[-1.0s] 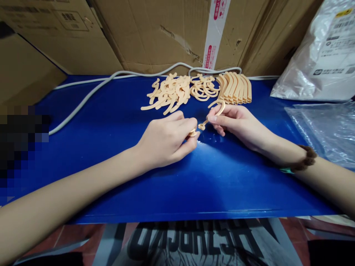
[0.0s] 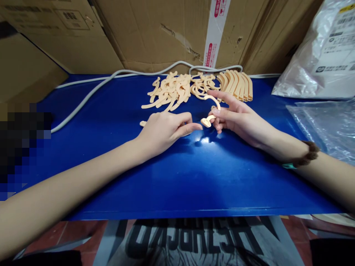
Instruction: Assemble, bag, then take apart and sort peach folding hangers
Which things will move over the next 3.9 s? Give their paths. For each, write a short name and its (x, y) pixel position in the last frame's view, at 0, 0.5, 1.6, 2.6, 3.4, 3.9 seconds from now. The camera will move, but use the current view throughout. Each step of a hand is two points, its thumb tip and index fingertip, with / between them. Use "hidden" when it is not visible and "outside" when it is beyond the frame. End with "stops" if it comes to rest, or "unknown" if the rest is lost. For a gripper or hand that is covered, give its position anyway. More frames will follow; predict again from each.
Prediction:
peach plastic hanger hook: (214, 111) (212, 112) (212, 120) (216, 115) stops
peach plastic hanger arm: (166, 126) (169, 126) (171, 126) (182, 120) stops
left hand: (204, 122)/(186, 132) (201, 132)/(193, 131) (188, 135)/(212, 99) (200, 120)/(201, 113) (198, 123)/(203, 118) (198, 124)/(205, 119)
right hand: (211, 114)/(205, 95) (210, 113)/(206, 114) (198, 140)/(199, 133) (205, 113)/(208, 112) (210, 115)/(215, 111) (207, 117)/(209, 112)

